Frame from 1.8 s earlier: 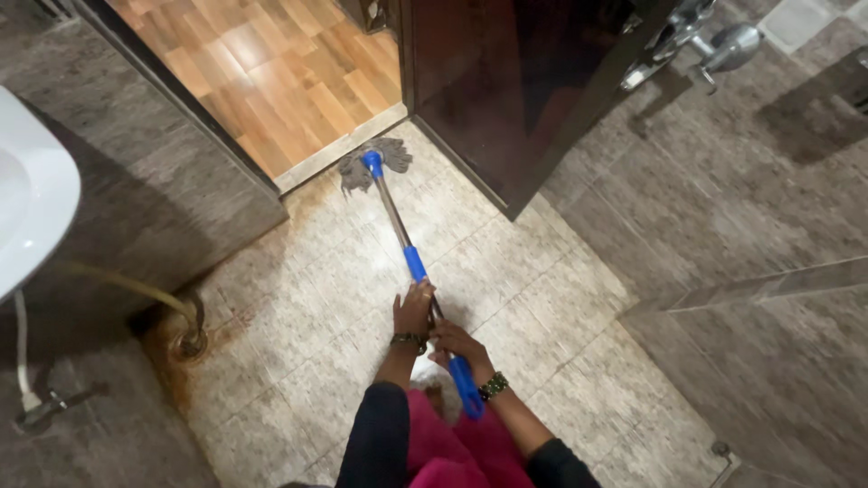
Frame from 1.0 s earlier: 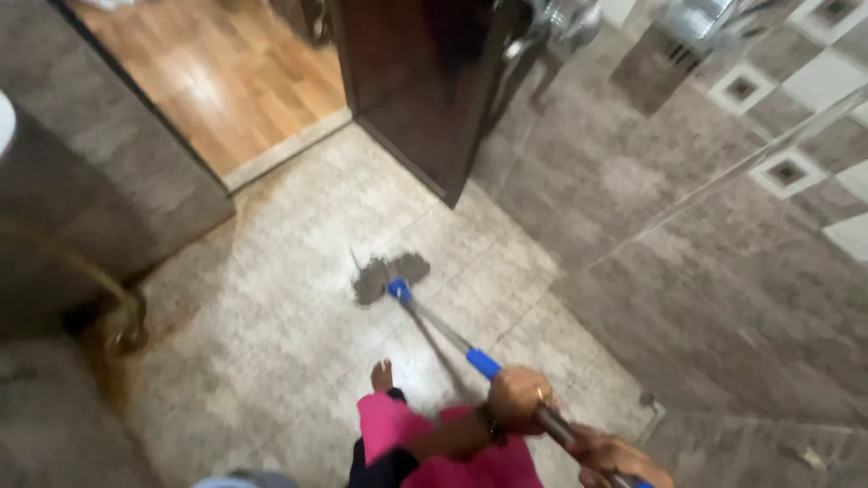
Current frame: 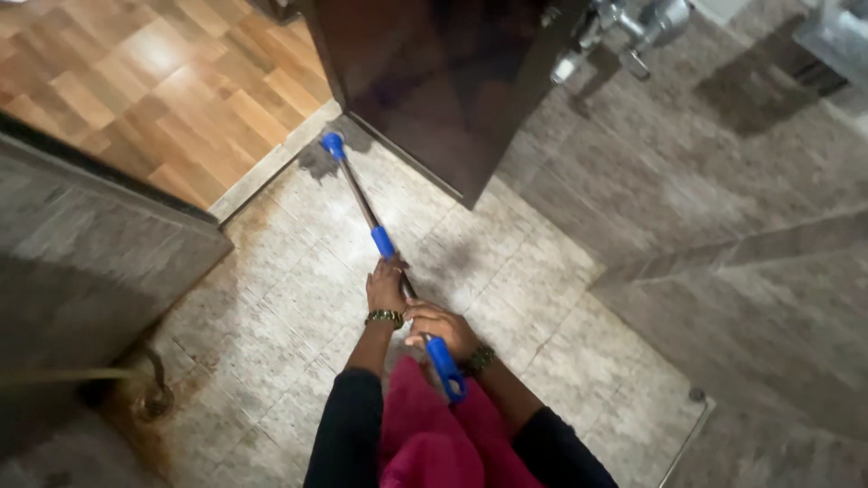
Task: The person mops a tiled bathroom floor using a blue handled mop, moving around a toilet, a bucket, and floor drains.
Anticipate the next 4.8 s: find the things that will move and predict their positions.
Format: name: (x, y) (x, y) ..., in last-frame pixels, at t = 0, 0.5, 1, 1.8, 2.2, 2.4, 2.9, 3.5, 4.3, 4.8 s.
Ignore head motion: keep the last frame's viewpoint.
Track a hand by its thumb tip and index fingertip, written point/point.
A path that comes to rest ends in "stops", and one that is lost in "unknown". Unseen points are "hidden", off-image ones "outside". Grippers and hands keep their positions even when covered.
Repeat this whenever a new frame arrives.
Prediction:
blue-handled mop with grey head: (382, 240) (486, 338) outside (535, 403) (441, 368) (401, 371) (326, 443) (423, 318) (329, 348) (349, 364)
left hand: (409, 287)/(408, 271) (543, 402)/(521, 394) outside outside (443, 476)/(439, 459) (393, 471)/(395, 464) outside (394, 385)/(393, 377) (297, 438)/(296, 419) (301, 443)/(308, 430)
right hand: (407, 344)/(414, 334) outside outside outside outside outside outside (330, 436)/(325, 444) outside outside

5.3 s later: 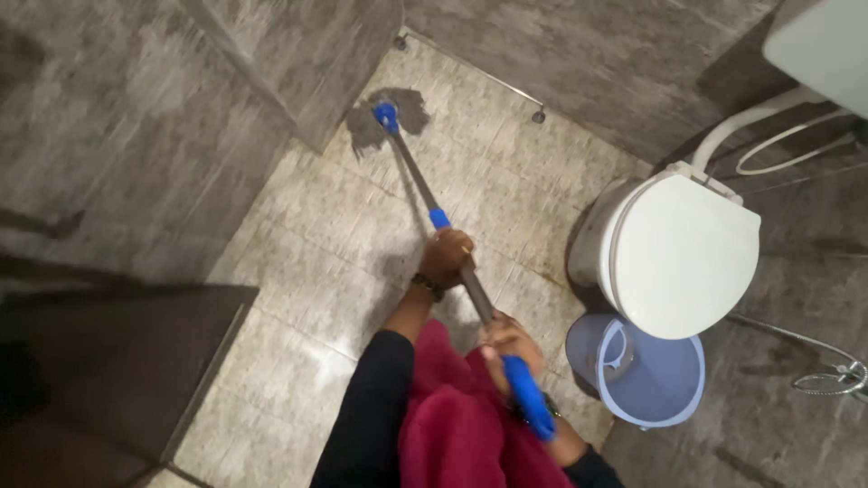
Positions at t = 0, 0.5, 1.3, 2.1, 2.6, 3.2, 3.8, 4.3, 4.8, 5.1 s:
blue-handled mop with grey head: (439, 221) (432, 164) (437, 261) (386, 164) (451, 259) (475, 209) (498, 147) (499, 251) (533, 270) (594, 181)
left hand: (471, 260)/(467, 255) (470, 227)/(460, 205) (489, 325)/(468, 316) (408, 225)/(399, 220) (482, 329)/(471, 315) (488, 282)/(479, 269) (482, 205)/(486, 192) (504, 329)/(502, 316) (518, 349)/(510, 333) (556, 232)/(557, 223)
right hand: (482, 343)/(494, 352) (456, 258)/(463, 264) (479, 406)/(493, 411) (365, 255)/(372, 265) (446, 391)/(453, 401) (440, 317)/(448, 330) (434, 204)/(436, 213) (465, 365)/(469, 377) (481, 381)/(487, 389) (533, 226)/(533, 236)

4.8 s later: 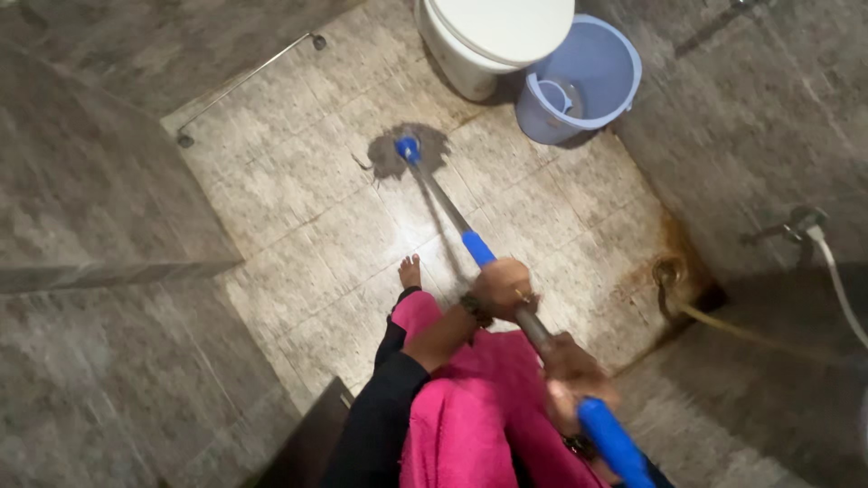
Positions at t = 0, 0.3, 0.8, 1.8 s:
blue-handled mop with grey head: (476, 247) (425, 125) (391, 75) (516, 291)
left hand: (538, 296)/(520, 296) (451, 180)/(443, 176) (407, 150)/(400, 131) (518, 372)/(522, 365)
right hand: (550, 384)/(561, 384) (434, 226)/(444, 234) (375, 163)/(384, 161) (503, 462)/(511, 461)

